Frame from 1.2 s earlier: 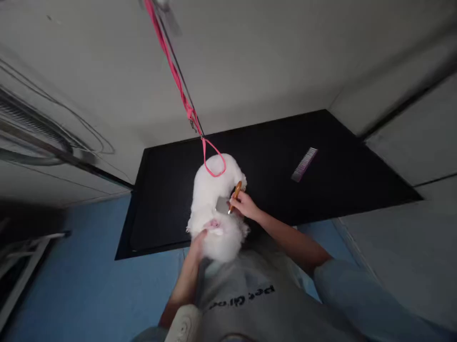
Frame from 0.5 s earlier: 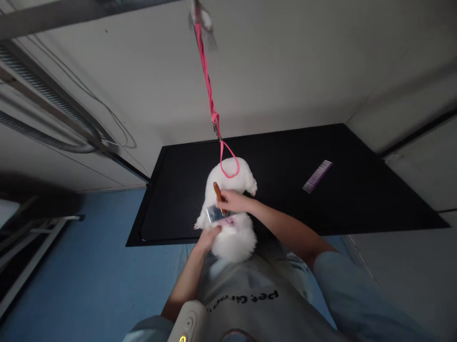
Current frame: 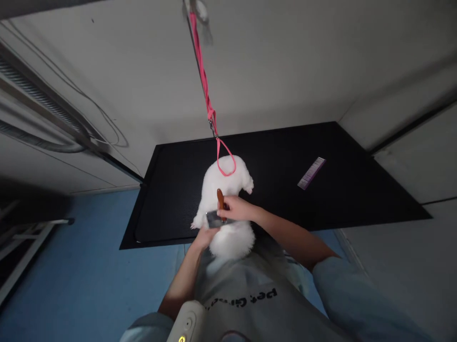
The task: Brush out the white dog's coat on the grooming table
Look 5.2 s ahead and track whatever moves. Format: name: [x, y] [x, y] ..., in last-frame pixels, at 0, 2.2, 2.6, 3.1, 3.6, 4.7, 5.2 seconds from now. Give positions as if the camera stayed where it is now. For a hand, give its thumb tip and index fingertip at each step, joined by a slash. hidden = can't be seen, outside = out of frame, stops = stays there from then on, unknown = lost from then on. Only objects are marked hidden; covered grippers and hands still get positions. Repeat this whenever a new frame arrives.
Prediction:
slicker brush with wooden handle: [218, 212] [307, 233] [281, 230] [301, 222] [285, 220] [286, 228] [274, 230]
fluffy white dog: [224, 205] [236, 198] [234, 195] stops
left hand: [222, 224]/[222, 220] [249, 215]/[253, 214] [254, 231]/[254, 214] [255, 233]/[248, 214] [256, 233]/[252, 213] [259, 228]/[253, 214] [258, 230]/[255, 215]
right hand: [221, 203]/[222, 200] [294, 234]/[293, 231] [284, 232]/[285, 230] [286, 226]/[287, 225] [282, 225]/[283, 225] [285, 232]/[286, 232] [287, 232]/[288, 232]

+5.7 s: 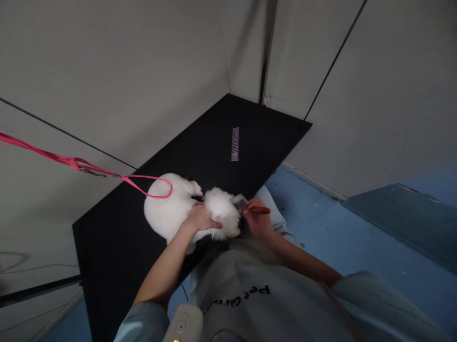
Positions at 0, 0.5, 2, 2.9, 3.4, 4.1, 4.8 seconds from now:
slicker brush with wooden handle: [248, 206] [243, 206] [228, 214] [215, 211] [171, 241] [169, 223] [183, 243]
fluffy white dog: [185, 207] [185, 208] [184, 210] [185, 221] [180, 234] [186, 230] [186, 227]
left hand: [220, 227]/[215, 213] [220, 226]/[215, 213] [218, 226]/[215, 214] [196, 245]/[197, 238] [194, 257]/[189, 252] [209, 254]/[187, 258] [210, 263]/[201, 253]
right hand: [241, 214]/[243, 213] [243, 210]/[244, 208] [235, 206]/[236, 204] [214, 212]/[213, 221] [170, 230]/[174, 226] stops

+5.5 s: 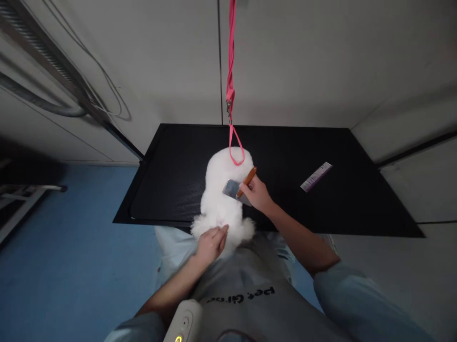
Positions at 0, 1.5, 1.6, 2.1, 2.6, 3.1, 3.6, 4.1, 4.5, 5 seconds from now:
slicker brush with wooden handle: [239, 187] [237, 209] [239, 207] [235, 222] [242, 207] [248, 195] [236, 216] [239, 205] [248, 192] [237, 202]
left hand: [226, 233]/[229, 226] [220, 244]/[228, 237] [221, 244]/[228, 238] [222, 246]/[229, 240] [224, 246]/[230, 239] [223, 246]/[229, 239] [221, 246]/[227, 240] [219, 236]/[223, 225] [225, 230]/[228, 225] [224, 238]/[229, 234]
right hand: [235, 193]/[238, 191] [243, 202]/[246, 201] [243, 204]/[245, 204] [243, 208]/[244, 207] [245, 205]/[247, 204] [245, 202]/[247, 203] [242, 204]/[243, 204] [245, 194]/[247, 195] [245, 193]/[247, 194] [238, 201]/[240, 201]

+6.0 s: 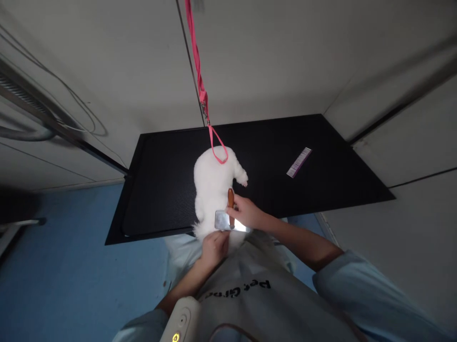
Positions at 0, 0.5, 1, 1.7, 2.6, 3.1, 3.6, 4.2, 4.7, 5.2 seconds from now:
slicker brush with wooden handle: [228, 215] [226, 202] [227, 187] [222, 207] [223, 197] [217, 213] [214, 185] [222, 189] [218, 207] [215, 203]
left hand: [227, 235]/[230, 233] [226, 235]/[230, 230] [223, 236]/[229, 231] [221, 237]/[228, 233] [218, 235]/[225, 233] [220, 238]/[224, 243] [220, 237]/[224, 243] [230, 221]/[227, 210] [220, 251]/[232, 237] [222, 254]/[231, 240]
right hand: [231, 201]/[233, 200] [228, 196]/[232, 195] [225, 196]/[228, 195] [223, 201]/[227, 199] [224, 194]/[228, 194] [213, 197]/[218, 196] [212, 183]/[215, 181] [224, 175]/[226, 174] [220, 192]/[220, 191] [215, 197]/[215, 195]

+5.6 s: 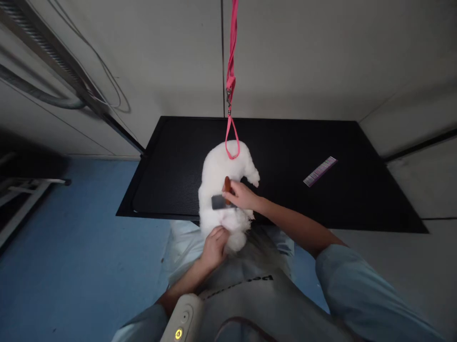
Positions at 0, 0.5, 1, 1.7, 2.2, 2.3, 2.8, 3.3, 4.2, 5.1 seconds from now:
slicker brush with wooden handle: [223, 198] [222, 204] [221, 197] [219, 202] [221, 209] [224, 194] [222, 193] [219, 205] [217, 205] [216, 210]
left hand: [227, 244]/[234, 238] [228, 244]/[232, 239] [231, 246]/[235, 242] [231, 245]/[236, 245] [230, 245]/[235, 244] [230, 245]/[235, 244] [230, 244]/[234, 242] [229, 243]/[233, 241] [231, 242]/[234, 242] [225, 241]/[229, 224]

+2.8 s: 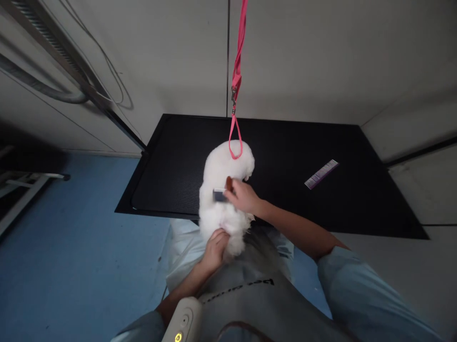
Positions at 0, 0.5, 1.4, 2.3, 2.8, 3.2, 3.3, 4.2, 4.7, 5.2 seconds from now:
slicker brush with wooden handle: [224, 192] [221, 204] [218, 204] [217, 209] [219, 203] [222, 207] [221, 203] [219, 193] [242, 169] [234, 183]
left hand: [230, 244]/[234, 242] [229, 243]/[233, 242] [231, 243]/[235, 243] [225, 241]/[230, 224] [225, 249]/[235, 230] [223, 249]/[234, 230] [225, 249]/[234, 230] [228, 244]/[238, 230] [222, 237]/[227, 225] unknown
right hand: [225, 196]/[227, 194] [221, 202]/[223, 200] [221, 197]/[223, 194] [220, 197]/[223, 195] [221, 198]/[223, 195] [223, 204]/[225, 202] [221, 203]/[224, 200] [219, 193]/[222, 190] [237, 173]/[237, 174] [232, 183]/[234, 181]

